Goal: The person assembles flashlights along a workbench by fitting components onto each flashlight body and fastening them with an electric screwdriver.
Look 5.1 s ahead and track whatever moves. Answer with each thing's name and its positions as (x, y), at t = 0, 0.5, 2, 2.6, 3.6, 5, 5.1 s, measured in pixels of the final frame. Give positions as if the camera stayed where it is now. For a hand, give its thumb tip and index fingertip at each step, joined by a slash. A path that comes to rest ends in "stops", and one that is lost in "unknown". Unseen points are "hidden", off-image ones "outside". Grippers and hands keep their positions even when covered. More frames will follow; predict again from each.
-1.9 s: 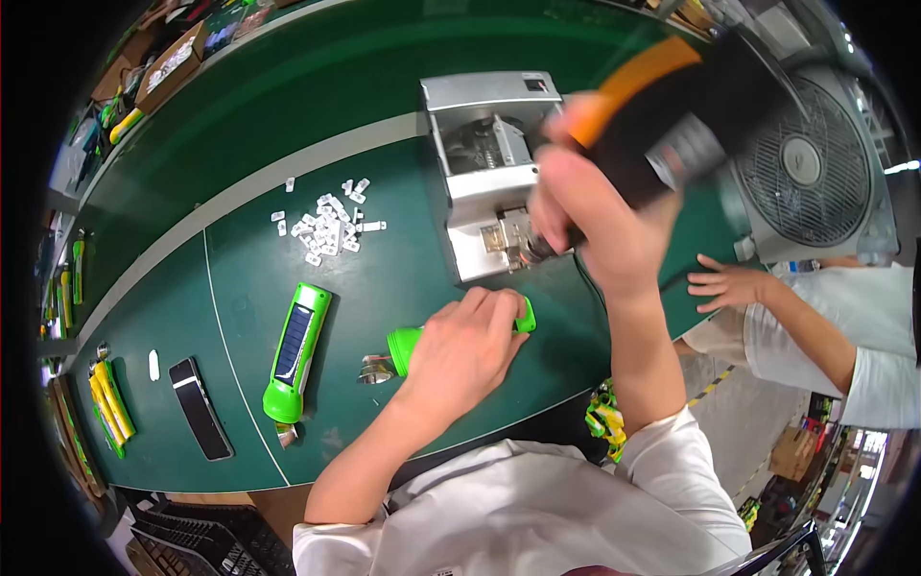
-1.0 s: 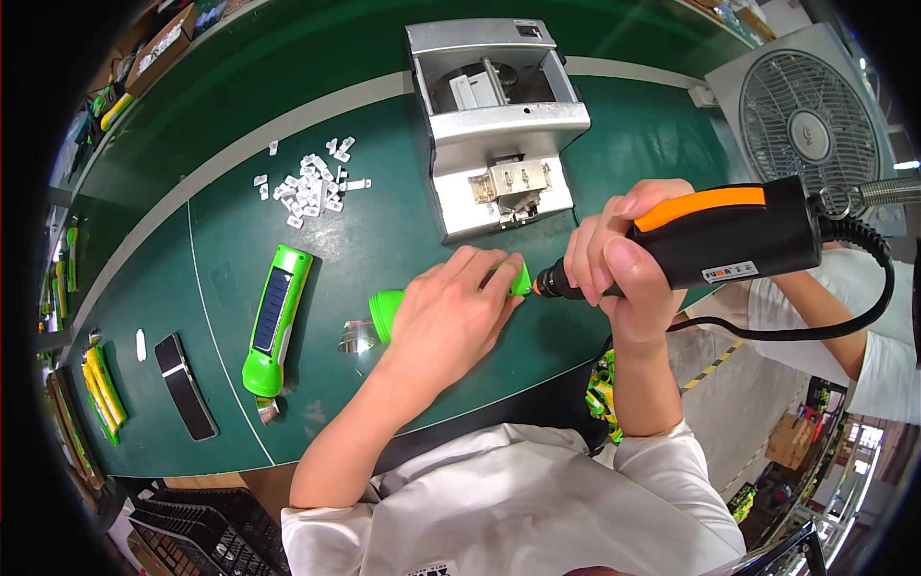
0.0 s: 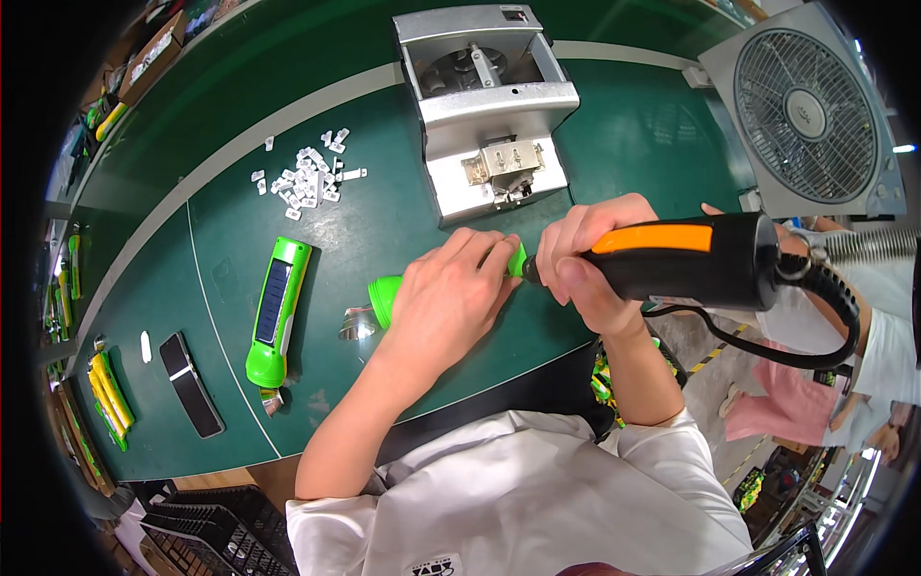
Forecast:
black and orange electric screwdriver: (665, 262) (653, 280) (685, 200) (683, 235) (715, 167) (631, 209) (631, 212)
green and yellow solar flashlight: (449, 282) (450, 283) (443, 263) (448, 280) (479, 272) (466, 269) (466, 270)
left hand: (511, 284)/(511, 245) (509, 287)/(508, 245) (477, 279)/(504, 224) (497, 290)/(505, 250) (489, 302)/(480, 248) (476, 289)/(473, 250) (475, 290)/(472, 250)
right hand: (553, 258)/(582, 234) (547, 263)/(575, 236) (598, 198)/(598, 160) (595, 235)/(608, 193) (639, 130)/(658, 95) (517, 229)/(529, 177) (513, 232)/(525, 182)

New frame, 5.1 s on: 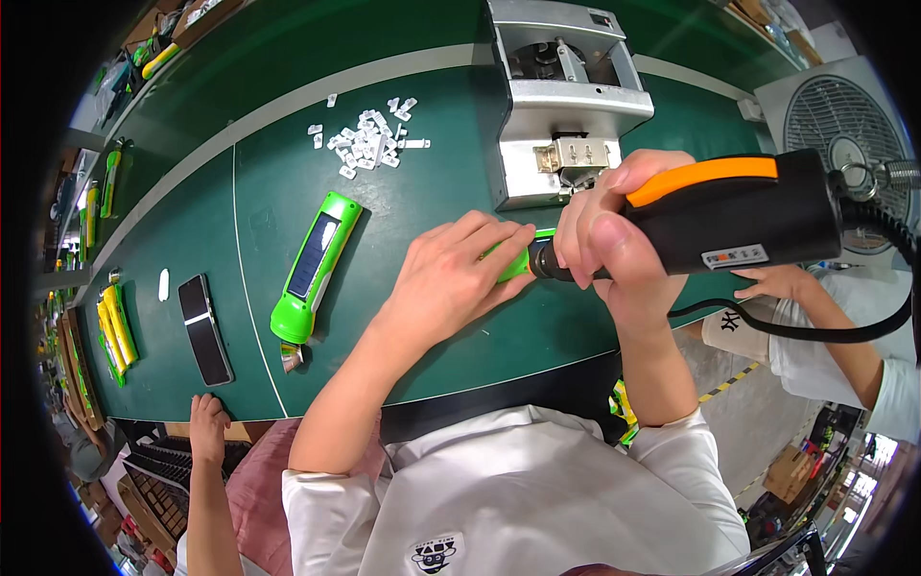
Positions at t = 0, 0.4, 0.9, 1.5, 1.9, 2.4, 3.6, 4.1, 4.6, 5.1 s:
black and orange electric screwdriver: (698, 219) (678, 273) (678, 283) (780, 196) (761, 150) (739, 126) (673, 159) (644, 171) (678, 167) (793, 296)
green and yellow solar flashlight: (515, 255) (509, 261) (517, 261) (551, 237) (549, 241) (541, 251) (533, 249) (529, 257) (540, 272) (547, 260)
left hand: (521, 277)/(525, 237) (522, 280)/(525, 236) (520, 279)/(527, 234) (517, 278)/(527, 236) (516, 280)/(520, 235) (515, 279)/(497, 237) (517, 281)/(498, 237) (515, 275)/(495, 228) (514, 270)/(493, 220) (482, 241)/(477, 214)
right hand: (587, 219)/(607, 173) (543, 266)/(581, 236) (551, 284)/(584, 251) (737, 153)/(755, 114) (634, 108)/(652, 62) (655, 121)/(632, 43) (539, 179)/(562, 134) (521, 204)/(545, 168) (571, 181)/(578, 127) (764, 284)/(766, 245)

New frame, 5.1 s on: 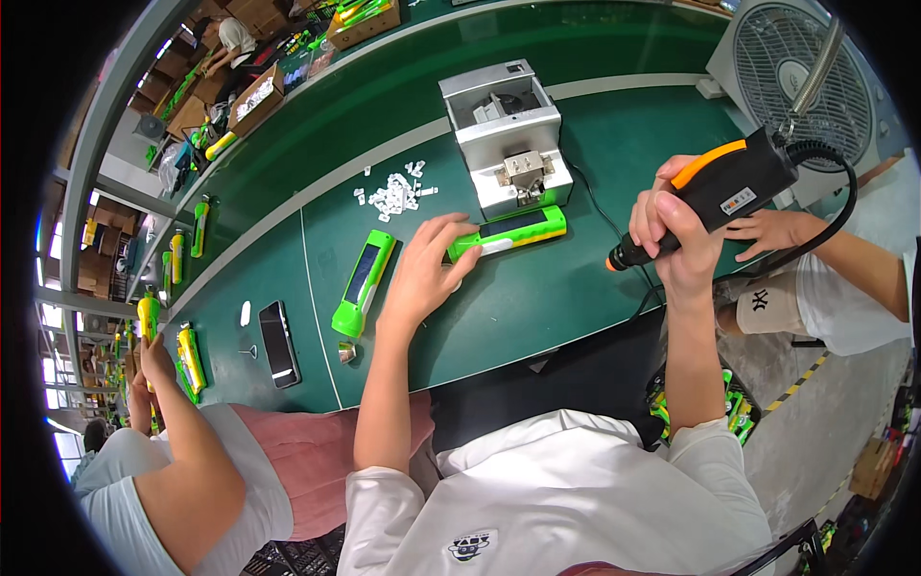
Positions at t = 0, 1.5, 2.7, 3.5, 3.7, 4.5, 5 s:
black and orange electric screwdriver: (708, 197) (740, 243) (740, 286) (724, 244) (710, 220) (689, 164) (673, 130)
green and yellow solar flashlight: (499, 236) (478, 241) (596, 229) (636, 175) (636, 175) hidden hidden
green and yellow solar flashlight: (199, 230) (199, 230) (199, 230) (199, 230) (199, 230) (207, 222) (216, 185)
left hand: (479, 249)/(473, 231) (468, 275)/(456, 250) (559, 250)/(550, 228) (475, 370)/(469, 354) (448, 368)/(442, 356) (217, 235)/(200, 240) (220, 201)/(205, 213)
right hand: (665, 196)/(661, 167) (720, 266)/(709, 224) (693, 321)/(692, 280) (693, 243)/(687, 208) (679, 217)/(671, 184) (754, 208)/(737, 187) (679, 129)/(668, 89)

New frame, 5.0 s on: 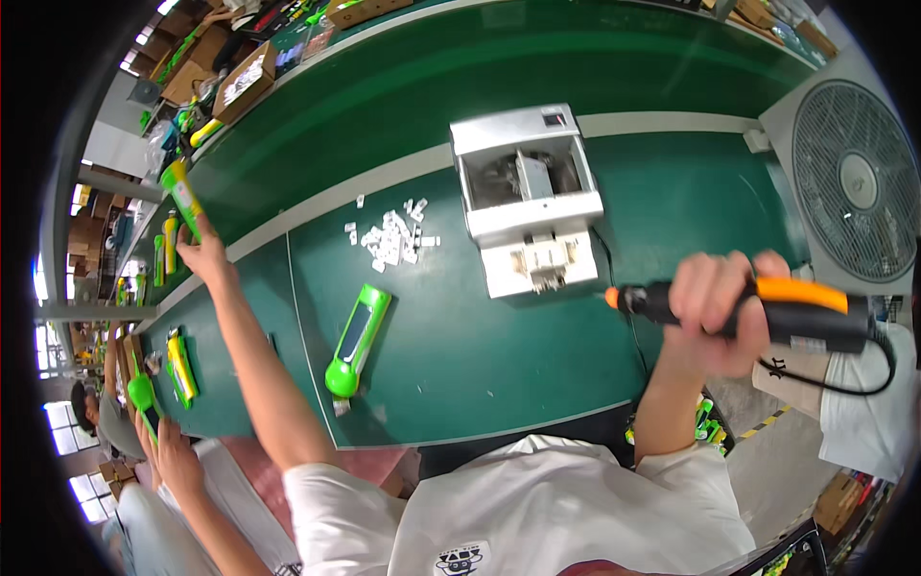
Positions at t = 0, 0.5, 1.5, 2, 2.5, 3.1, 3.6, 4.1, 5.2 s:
black and orange electric screwdriver: (748, 311) (717, 271) (603, 189) (673, 215) (606, 207) (668, 284) (654, 283) (650, 317) (678, 317)
green and yellow solar flashlight: (187, 203) (502, 369) (476, 424) (499, 362) (493, 356) (501, 351) stops
left hand: (192, 221)/(178, 231) (473, 401)/(446, 373) (544, 434)/(497, 428) (538, 362)/(555, 318) (534, 363)/(543, 330) (539, 361)/(541, 334) (542, 359)/(544, 333) (552, 356)/(543, 328) (549, 360)/(549, 331)
right hand: (755, 314)/(763, 250) (676, 258)/(672, 208) (541, 224)/(531, 197) (589, 242)/(577, 197) (562, 195)/(552, 168) (623, 296)/(618, 247) (586, 297)/(590, 259) (561, 327)/(583, 324) (624, 295)/(637, 240)

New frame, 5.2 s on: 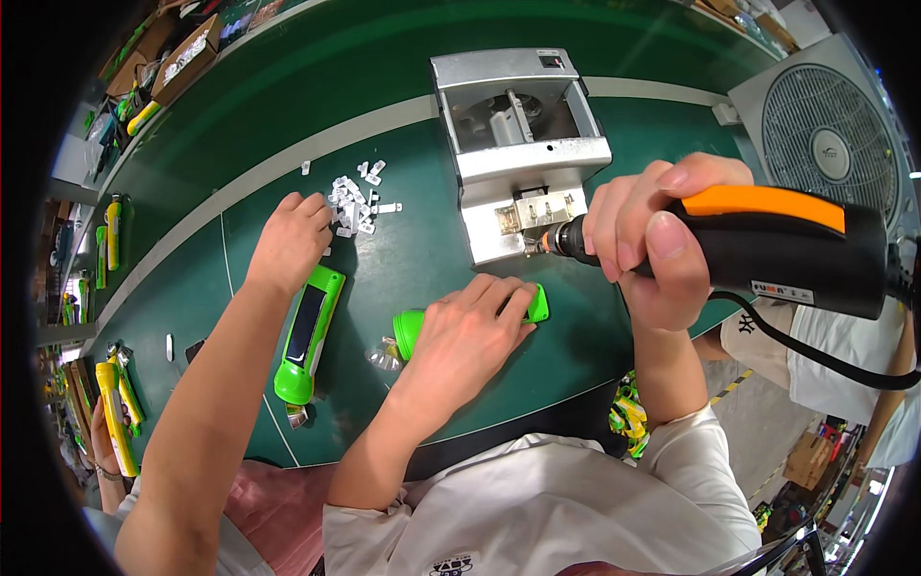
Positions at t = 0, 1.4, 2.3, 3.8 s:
black and orange electric screwdriver: (727, 242) (698, 271) (667, 325) (615, 105)
green and yellow solar flashlight: (472, 320) (470, 317) (470, 316) (510, 302)
left hand: (530, 327)/(529, 293) (527, 323)/(523, 297) (526, 324)/(521, 294) (489, 329)/(482, 303)
right hand: (658, 219)/(671, 153) (614, 281)/(626, 238) (560, 326)/(589, 303) (536, 106)/(539, 66)

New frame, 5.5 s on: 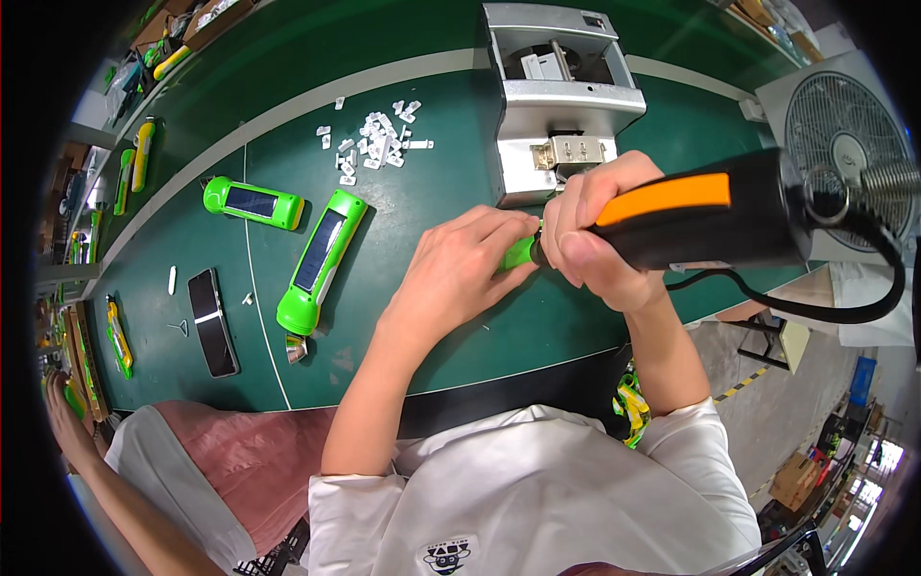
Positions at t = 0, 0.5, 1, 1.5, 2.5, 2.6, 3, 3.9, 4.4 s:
black and orange electric screwdriver: (673, 219) (682, 251) (761, 166) (686, 57) (668, 135) (665, 143) (639, 137) (669, 385) (751, 374)
green and yellow solar flashlight: (521, 251) (530, 245) (546, 244) (546, 241) (539, 244) (539, 245) (535, 245) (672, 213) (699, 190)
left hand: (525, 268)/(527, 233) (525, 266)/(527, 233) (531, 268)/(531, 230) (532, 264)/(531, 214) (530, 266)/(521, 218) (528, 267)/(521, 217) (530, 263)/(518, 221) (666, 232)/(661, 192) (686, 221)/(692, 184)
right hand: (546, 243)/(579, 215) (595, 268)/(597, 212) (709, 140)/(719, 90) (631, 51)/(610, 17) (548, 164)/(568, 129) (545, 174)/(567, 139) (530, 183)/(550, 151) (635, 464)/(641, 391) (695, 416)/(700, 362)

